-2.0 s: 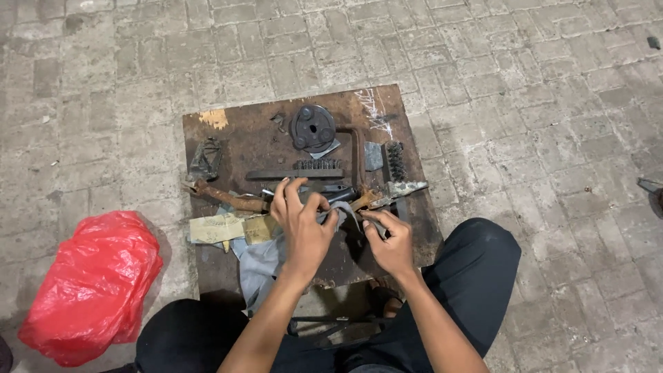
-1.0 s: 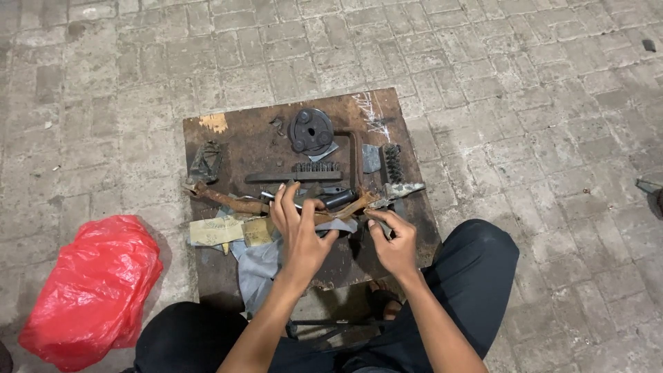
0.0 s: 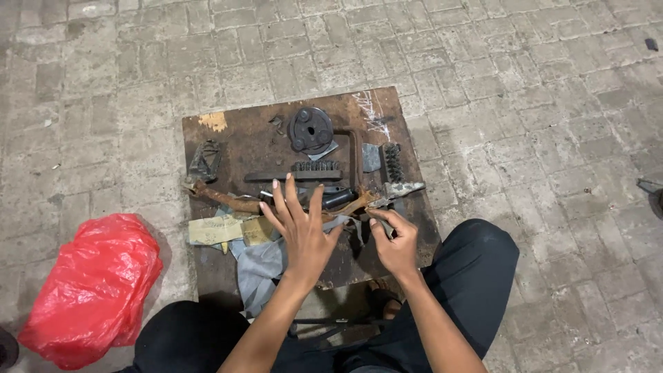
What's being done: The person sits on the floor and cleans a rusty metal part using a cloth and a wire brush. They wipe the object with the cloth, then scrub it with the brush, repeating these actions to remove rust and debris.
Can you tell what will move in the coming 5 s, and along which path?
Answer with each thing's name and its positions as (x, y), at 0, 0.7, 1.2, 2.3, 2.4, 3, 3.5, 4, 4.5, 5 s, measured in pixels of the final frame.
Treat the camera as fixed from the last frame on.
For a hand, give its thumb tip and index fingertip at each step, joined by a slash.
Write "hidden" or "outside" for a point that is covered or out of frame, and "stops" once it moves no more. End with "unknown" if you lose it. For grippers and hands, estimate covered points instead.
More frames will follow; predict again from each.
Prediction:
small folded sandpaper piece: (371, 213) (373, 214) (370, 214) (350, 216) (343, 220) (341, 209) (342, 216) (352, 221) stops
left hand: (337, 228)/(322, 189) (326, 229)/(308, 196) (346, 214)/(329, 182) (320, 229)/(315, 220) (320, 230)/(316, 223) (321, 240)/(320, 236) stops
right hand: (375, 220)/(367, 213) (378, 219)/(370, 212) (372, 221)/(366, 214) (357, 226)/(354, 208) (350, 227)/(347, 216) (341, 216)/(345, 216) (347, 224)/(348, 224) (361, 222)/(361, 221) (349, 212)/(350, 207) (352, 215)/(352, 210)

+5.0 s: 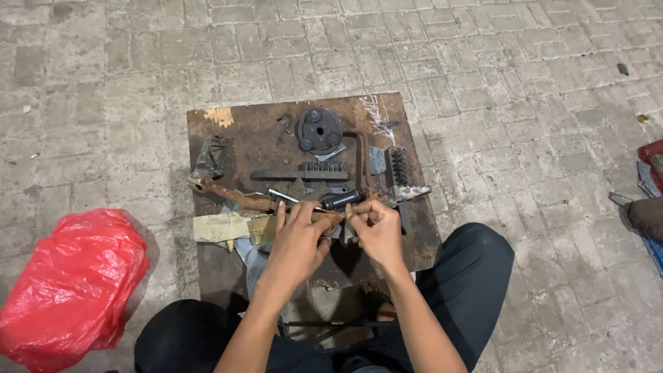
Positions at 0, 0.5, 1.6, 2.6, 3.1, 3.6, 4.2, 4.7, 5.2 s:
grey cloth: (257, 264) (258, 266) (257, 266) (262, 267) (259, 268) (282, 296) stops
small folded sandpaper piece: (349, 223) (350, 221) (357, 233) (377, 239) (355, 233) (348, 224) (347, 225) (344, 227) (343, 230)
left hand: (323, 245)/(326, 235) (325, 245)/(327, 238) (324, 241)/(328, 233) (340, 222)/(340, 218) (335, 252)/(337, 249) (330, 255)/(333, 255) (329, 254)/(333, 252) stops
right hand: (353, 218)/(353, 212) (351, 212)/(353, 206) (355, 227)/(356, 220) (378, 233)/(379, 226) (353, 225)/(356, 216) (352, 217)/(355, 215) (351, 215)/(353, 212) (347, 221)/(350, 217) (346, 222)/(349, 218)

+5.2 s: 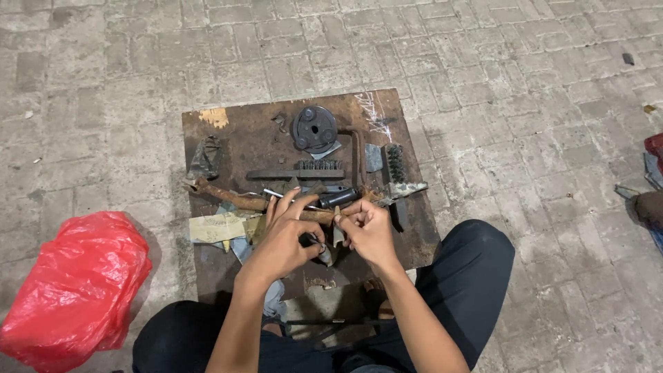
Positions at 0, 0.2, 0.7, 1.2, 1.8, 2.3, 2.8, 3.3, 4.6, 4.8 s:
grey cloth: (273, 295) (274, 294) (275, 296) (275, 295) (274, 294) (274, 295) (250, 268) (255, 264) (272, 289) (275, 283)
small folded sandpaper piece: (338, 228) (337, 228) (338, 224) (340, 221) (338, 219) (343, 217) (365, 231) (361, 236) (367, 221) (362, 210)
left hand: (320, 248)/(323, 246) (321, 247)/(324, 244) (320, 243)/(323, 238) (318, 241)/(322, 236) (314, 237)/(321, 232) (314, 238)/(320, 233) (327, 227)/(331, 223) (335, 216)/(334, 209) (314, 237)/(317, 237) (304, 244)/(310, 243)
right hand: (340, 220)/(344, 215) (339, 221)/(343, 216) (341, 214)/(344, 211) (343, 213)/(346, 210) (344, 212)/(347, 210) (348, 209)/(350, 208) (369, 225)/(372, 221) (362, 230)/(366, 227) (370, 221)/(369, 218) (366, 212)/(366, 210)

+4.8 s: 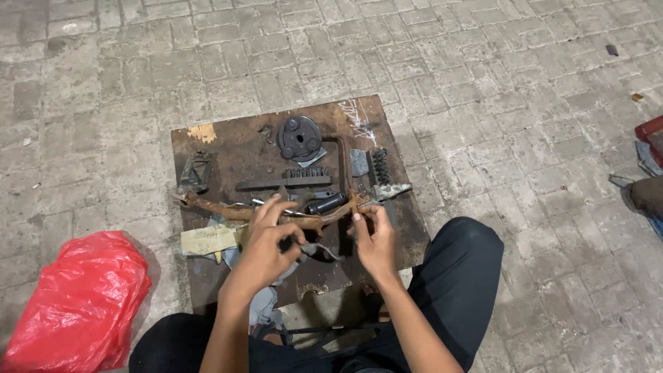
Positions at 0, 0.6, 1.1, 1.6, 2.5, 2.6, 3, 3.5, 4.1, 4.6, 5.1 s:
grey cloth: (271, 290) (241, 278) stops
left hand: (298, 250)/(303, 249) (286, 237)/(290, 228) (293, 231)/(290, 222) (305, 229)/(292, 221) (300, 213)/(294, 215) (298, 211)/(294, 214) (306, 211)/(300, 217) (309, 215)/(304, 220) (311, 220)/(305, 217) (318, 226)/(304, 219) (318, 229)/(304, 217)
right hand: (359, 216)/(359, 214) (346, 220)/(352, 215) (353, 221)/(351, 219) (348, 224)/(347, 215) (346, 227)/(344, 207) (351, 224)/(347, 204) (364, 211)/(355, 196) (345, 231)/(345, 215) (350, 230)/(348, 215) (354, 224)/(351, 206) (365, 216)/(362, 199)

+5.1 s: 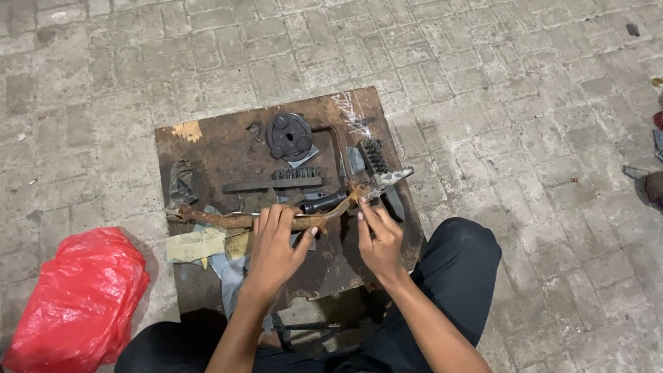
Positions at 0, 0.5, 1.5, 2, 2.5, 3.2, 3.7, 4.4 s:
grey cloth: (234, 278) (260, 270) (292, 241) (293, 241) (296, 241) (294, 243) (292, 246) (289, 246)
small folded sandpaper piece: (360, 207) (351, 209) (376, 195) stops
left hand: (314, 228)/(300, 216) (271, 242)/(264, 232) (343, 211)/(350, 189) (352, 215)/(351, 184) (358, 223)/(351, 185) (358, 228)/(350, 191) (357, 224)/(350, 191) (335, 221)/(345, 200)
right hand: (363, 213)/(360, 196) (357, 217)/(351, 203) (382, 203)/(378, 191) (374, 204)/(370, 193) stops

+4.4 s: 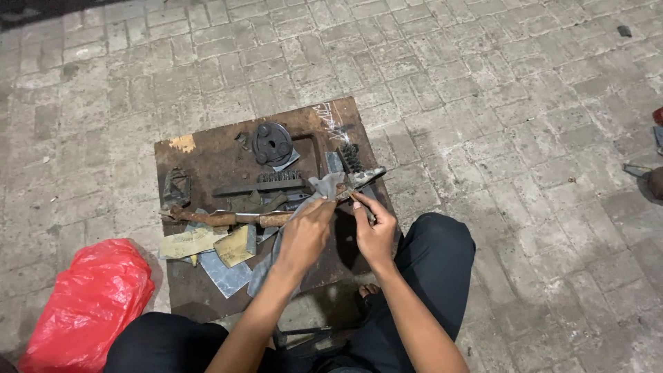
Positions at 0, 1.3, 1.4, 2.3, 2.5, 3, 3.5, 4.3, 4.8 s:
grey cloth: (276, 247) (264, 273) stops
left hand: (322, 223)/(331, 203) (272, 235)/(266, 225) (279, 237)/(273, 229) (288, 242)/(283, 233) stops

